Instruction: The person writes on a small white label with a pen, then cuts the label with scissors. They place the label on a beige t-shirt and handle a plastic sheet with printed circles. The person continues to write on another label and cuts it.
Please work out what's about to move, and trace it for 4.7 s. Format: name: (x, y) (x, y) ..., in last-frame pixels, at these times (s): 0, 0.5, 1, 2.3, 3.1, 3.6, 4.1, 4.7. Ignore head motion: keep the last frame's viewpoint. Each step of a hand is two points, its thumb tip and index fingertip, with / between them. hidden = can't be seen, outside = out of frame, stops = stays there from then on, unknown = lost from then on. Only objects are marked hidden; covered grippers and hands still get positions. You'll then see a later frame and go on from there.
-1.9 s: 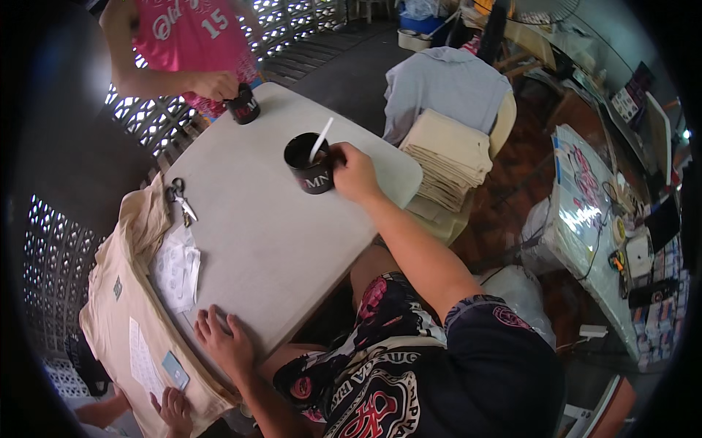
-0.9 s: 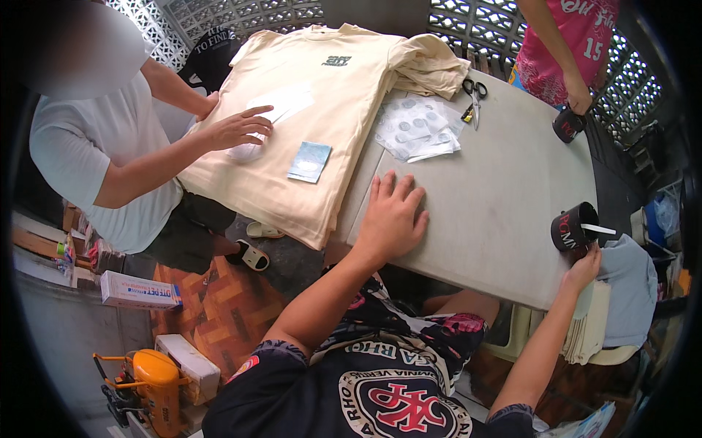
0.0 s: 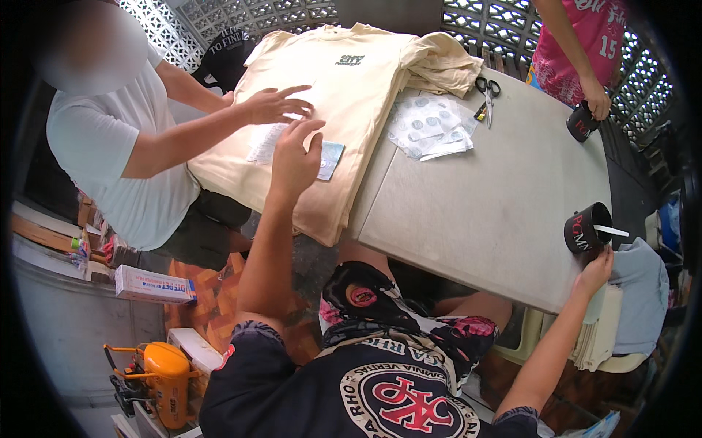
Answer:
small blue packet: (329, 160) (327, 146) (332, 141) (327, 139) (419, 210) stops
left hand: (318, 134)/(320, 121) (309, 133)/(312, 132) (314, 137)/(309, 126) (308, 141)/(307, 132) (403, 183)/(408, 185) (400, 179)/(401, 181) (397, 179)/(397, 182) (394, 185)/(398, 187)
right hand: (607, 246)/(604, 239) (605, 247)/(603, 239) (609, 247)/(606, 238) (500, 240)/(502, 235) (432, 208)/(432, 216) (434, 207)/(433, 219) (436, 209)/(434, 217) (438, 213)/(436, 216)

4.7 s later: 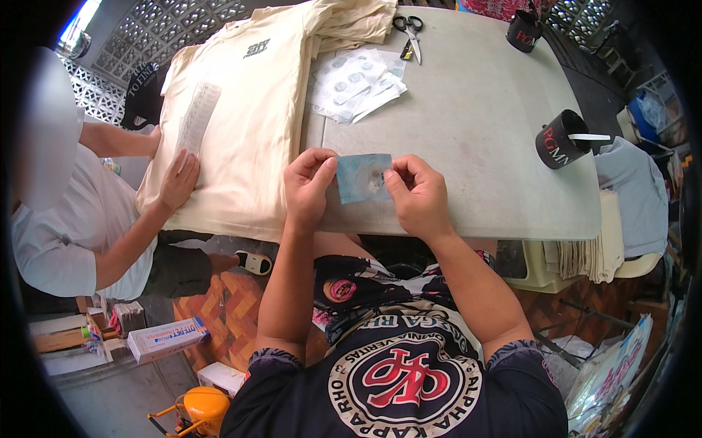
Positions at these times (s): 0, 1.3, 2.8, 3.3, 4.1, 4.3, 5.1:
small blue packet: (364, 178) (362, 173) (511, 187) (502, 209) (565, 390) outside outside
left hand: (332, 159)/(337, 159) (334, 154)/(337, 151) (507, 180)/(518, 173) (503, 199)/(510, 192) (561, 391)/(563, 393) outside (530, 433)/outside
right hand: (387, 172)/(387, 176) (387, 171)/(388, 175) (530, 335)/(525, 336) (474, 328)/(472, 326) outside outside outside

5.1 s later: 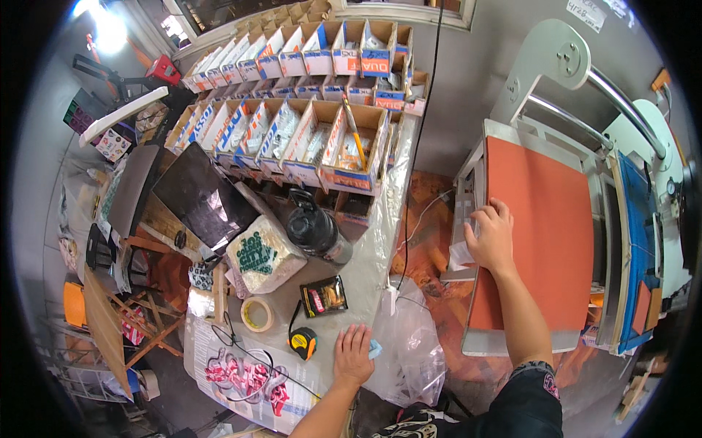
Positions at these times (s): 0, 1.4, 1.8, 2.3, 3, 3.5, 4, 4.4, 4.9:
small blue packet: (374, 349) (380, 350) (381, 350) (382, 352) (385, 348) (389, 346) (390, 343) (390, 341) (387, 378)
left hand: (368, 355)/(369, 331) (374, 357)/(375, 335) (374, 355)/(375, 332) (376, 356)/(375, 332) (380, 353)/(378, 329) (382, 350)/(380, 327) (383, 347)/(381, 324) (382, 343)/(381, 323) (385, 388)/(377, 372)
right hand: (469, 226)/(475, 217) (393, 104)/(398, 101) (388, 101)/(391, 91) (395, 106)/(399, 100) (383, 92)/(384, 93) (380, 90)/(381, 93) (403, 60)/(404, 61) unknown

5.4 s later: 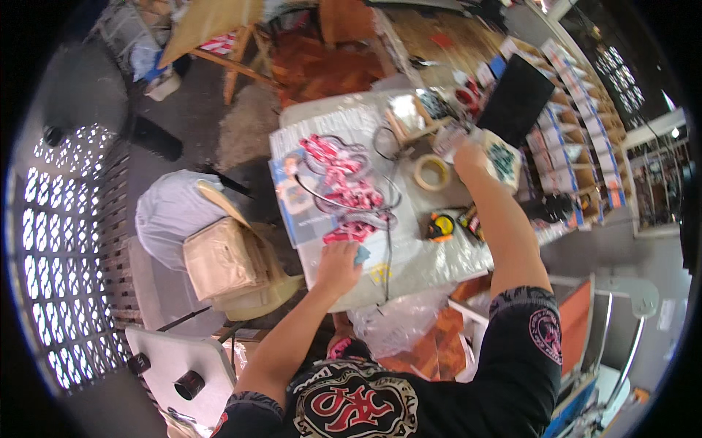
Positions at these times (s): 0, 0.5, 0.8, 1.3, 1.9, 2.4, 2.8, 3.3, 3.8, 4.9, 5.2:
small blue packet: (361, 254) (355, 239) stops
black-handled scissors: (181, 416) (181, 416) (181, 416) (181, 416) (181, 416) (181, 416) (181, 416) (181, 416) (181, 416) (185, 426) (209, 419)
pen: hidden hidden hidden (474, 248) (418, 257) (396, 261) (413, 281) hidden hidden (258, 322) (253, 366)
long white label paper strip: (450, 140) (450, 137) (462, 168) (398, 202) (371, 195) (360, 178) (445, 162) (399, 213) stops
left hand: (360, 266)/(356, 242) (357, 248)/(345, 221) (403, 186)/(397, 185) (376, 187)/(372, 184) (339, 189)/(342, 182) (330, 177)/(333, 166) (385, 158)/(388, 145) (312, 317)/(312, 314) (234, 411)/(236, 408) (202, 420)/(204, 419) (202, 418)/(203, 412)
right hand: (458, 154)/(461, 152) (473, 151)/(473, 149) (480, 197)/(482, 198) (460, 240)/(461, 238) (412, 255)/(413, 255) (389, 261)/(392, 261) (404, 281)/(405, 279) (363, 301)/(365, 302) (317, 282)/(310, 287) (254, 326)/(256, 330) (253, 363)/(249, 359)

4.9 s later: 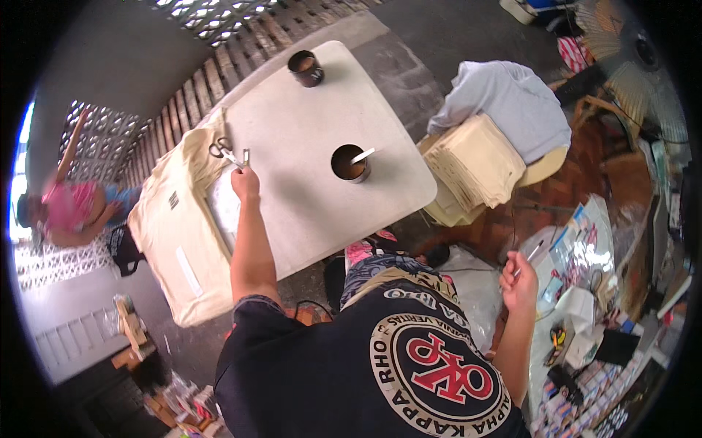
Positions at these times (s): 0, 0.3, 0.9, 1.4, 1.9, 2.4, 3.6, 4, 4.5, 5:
black-handled scissors: (227, 153) (300, 201) (514, 330) (507, 350) (529, 351) (556, 324) (568, 305) (572, 300) (571, 298) (572, 293)
pen: (529, 258) (483, 265) (492, 323) (491, 344) (515, 349) (546, 321) hidden hidden hidden (572, 301)
long white label paper strip: (576, 309) (576, 309) (576, 309) (576, 309) (595, 308) (578, 301) (601, 300) (598, 294) (595, 293) (591, 296)
left hand: (242, 170)/(244, 171) (333, 206)/(342, 203) (508, 296)/(499, 297) (585, 312)/(587, 306) (587, 289)/(586, 282) (572, 276)/(576, 267) (604, 277)/(603, 276) (600, 270)/(599, 271) (599, 271)/(597, 273) (595, 274)/(591, 278)
right hand: (519, 253)/(509, 253) (491, 266)/(490, 260) (481, 331)/(493, 317) (490, 337)/(487, 335) (515, 338)/(514, 338) (548, 315)/(542, 308) (567, 302)/(561, 289) (570, 297)/(566, 288) (571, 296)/(565, 287) (574, 291)/(569, 284)

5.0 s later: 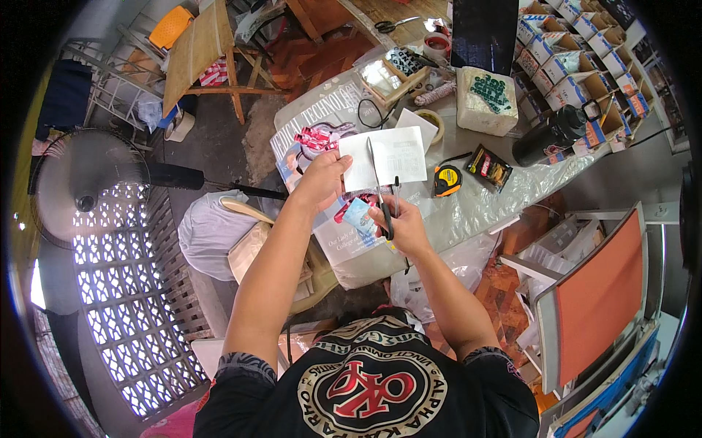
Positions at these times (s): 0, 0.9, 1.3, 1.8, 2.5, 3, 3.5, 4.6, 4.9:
small blue packet: (360, 216) (360, 216) (363, 220) (316, 314) (297, 406) (293, 413) stops
black-handled scissors: (382, 199) (421, 128) (411, 122) hidden hidden (261, 338) (260, 340) hidden hidden
pen: (396, 195) hidden hidden hidden hidden hidden (336, 359) outside outside
long white label paper strip: (389, 155) (408, 141) (409, 116) (422, 108) hidden hidden hidden hidden hidden
small cut white label: hidden (356, 210) (355, 219) (307, 325) (297, 415) (298, 431) stops
small black and yellow cutter: hidden hidden hidden hidden (254, 417) (254, 417) (245, 408) outside outside
left hand: (352, 156)/(364, 156) (352, 211)/(346, 206) (358, 224)/(351, 217) (309, 321)/(305, 319) (296, 411)/(295, 411) (292, 426)/(284, 426) (251, 410)/(253, 409) outside outside
right hand: (369, 209)/(369, 204) (423, 149)/(430, 133) (414, 140)/(423, 127) (445, 124)/(446, 120) (293, 263)/(281, 255) (260, 349)/(254, 345) (333, 364)/(332, 362) outside outside

